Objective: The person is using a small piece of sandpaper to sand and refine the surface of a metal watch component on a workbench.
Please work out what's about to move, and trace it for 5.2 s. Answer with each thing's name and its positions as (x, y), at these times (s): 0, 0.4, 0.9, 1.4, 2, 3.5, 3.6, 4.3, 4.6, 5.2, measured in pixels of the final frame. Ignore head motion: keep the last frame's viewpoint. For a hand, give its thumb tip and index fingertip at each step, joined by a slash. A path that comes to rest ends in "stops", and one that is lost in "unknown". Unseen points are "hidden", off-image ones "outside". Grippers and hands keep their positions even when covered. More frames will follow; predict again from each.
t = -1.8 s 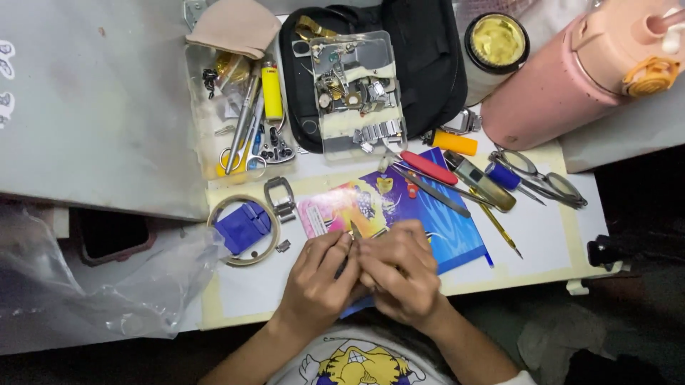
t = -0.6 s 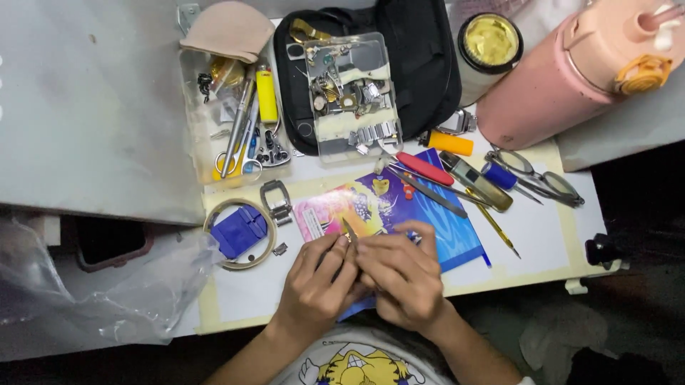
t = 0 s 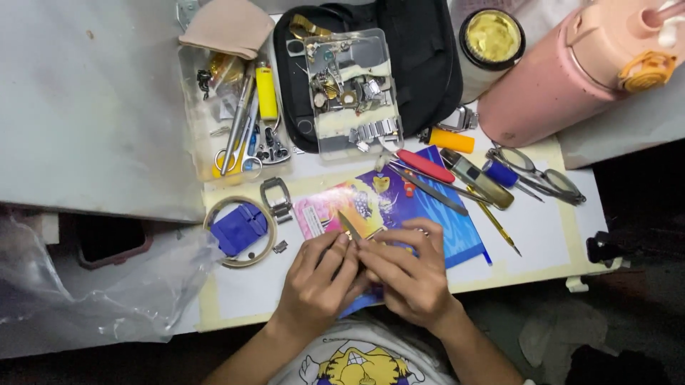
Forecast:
right hand: (373, 271)/(360, 253) (372, 266)/(359, 249) (361, 260)/(357, 244) (372, 261)/(363, 248) (371, 262)/(361, 254) (372, 269)/(366, 262) (368, 264)/(361, 253) (371, 259)/(362, 249) (374, 266)/(367, 256) (372, 265)/(364, 253)

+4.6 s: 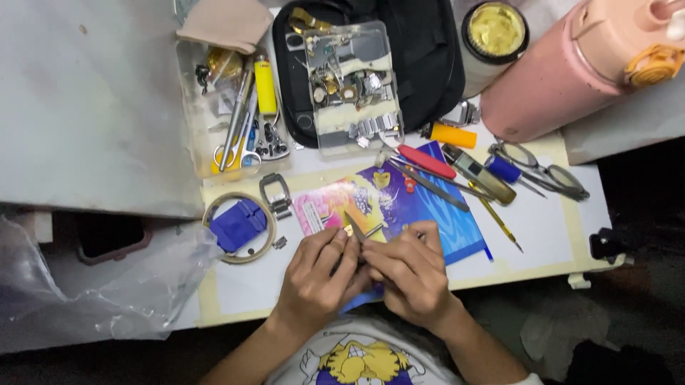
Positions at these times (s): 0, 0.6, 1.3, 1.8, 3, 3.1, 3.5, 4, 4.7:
small flat metal file: (356, 230) (356, 228) (355, 228) (356, 228) (367, 230) (369, 237) (353, 224) (349, 226) (352, 243)
left hand: (376, 262)/(354, 241) (373, 259)/(356, 238) (372, 259)/(355, 242) (374, 259)/(355, 239) (374, 256)/(355, 238) (376, 256)/(355, 239) (374, 257)/(354, 237) (375, 262)/(353, 242) (356, 261)/(352, 245)
right hand: (373, 264)/(366, 253) (371, 262)/(364, 251) (375, 260)/(363, 248) (378, 257)/(363, 246) (377, 255)/(374, 244) (380, 250)/(368, 232) (375, 262)/(364, 244) (369, 275)/(358, 253) (365, 285)/(355, 264)

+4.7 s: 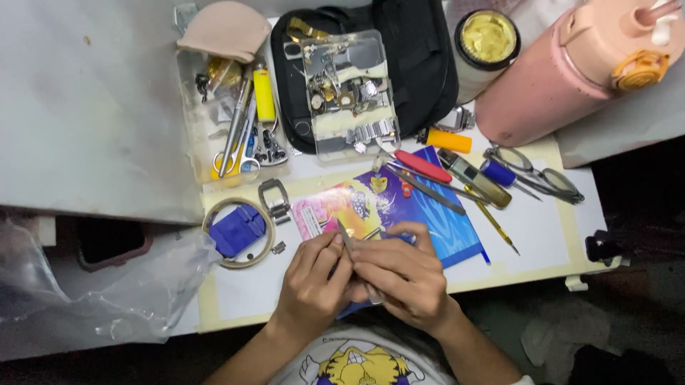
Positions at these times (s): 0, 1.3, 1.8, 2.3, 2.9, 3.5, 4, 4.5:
small flat metal file: (349, 245) (349, 224) (352, 226) (348, 227) (353, 231) (350, 225) (354, 231) (346, 226)
left hand: (353, 263)/(349, 247) (369, 275)/(350, 250) (371, 269)/(351, 244) stops
right hand: (362, 286)/(352, 266) (350, 274)/(343, 254) (359, 269)/(355, 251) (369, 272)/(355, 254) (369, 278)/(358, 260) (366, 266)/(353, 251) (372, 273)/(359, 258) (365, 270)/(353, 254)

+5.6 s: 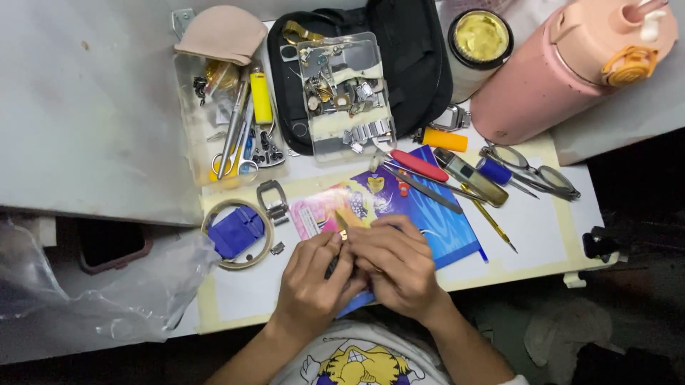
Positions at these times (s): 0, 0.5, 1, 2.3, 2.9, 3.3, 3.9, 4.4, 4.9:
right hand: (364, 257)/(350, 247) (358, 254)/(345, 250) (362, 261)/(352, 255) (363, 256)/(351, 250) (358, 263)/(345, 250) (358, 266)/(349, 248) (359, 267)/(351, 252) (364, 271)/(354, 255) (360, 273)/(354, 258)

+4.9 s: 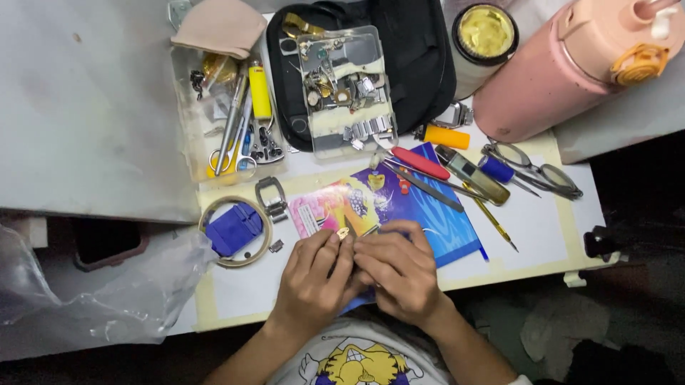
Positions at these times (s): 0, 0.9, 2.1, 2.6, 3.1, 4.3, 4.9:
small flat metal file: (352, 230) (343, 216) (347, 225) (344, 231) (361, 239) (413, 233) (408, 228)
dark square clock movement with metal shaft: hidden hidden (337, 263) (338, 261) (339, 257) (355, 263) (339, 260)
left hand: (371, 266)/(348, 240) (366, 267)/(346, 254) (369, 269)/(348, 250) (368, 265)/(347, 255) (364, 257)/(352, 242) (378, 268)/(378, 250) (317, 216)/(323, 206)
right hand: (361, 274)/(355, 258) (358, 262)/(346, 247) (359, 266)/(350, 252) (362, 271)/(350, 256) (376, 257)/(369, 244) (446, 240)/(427, 234) (448, 248)/(432, 242)

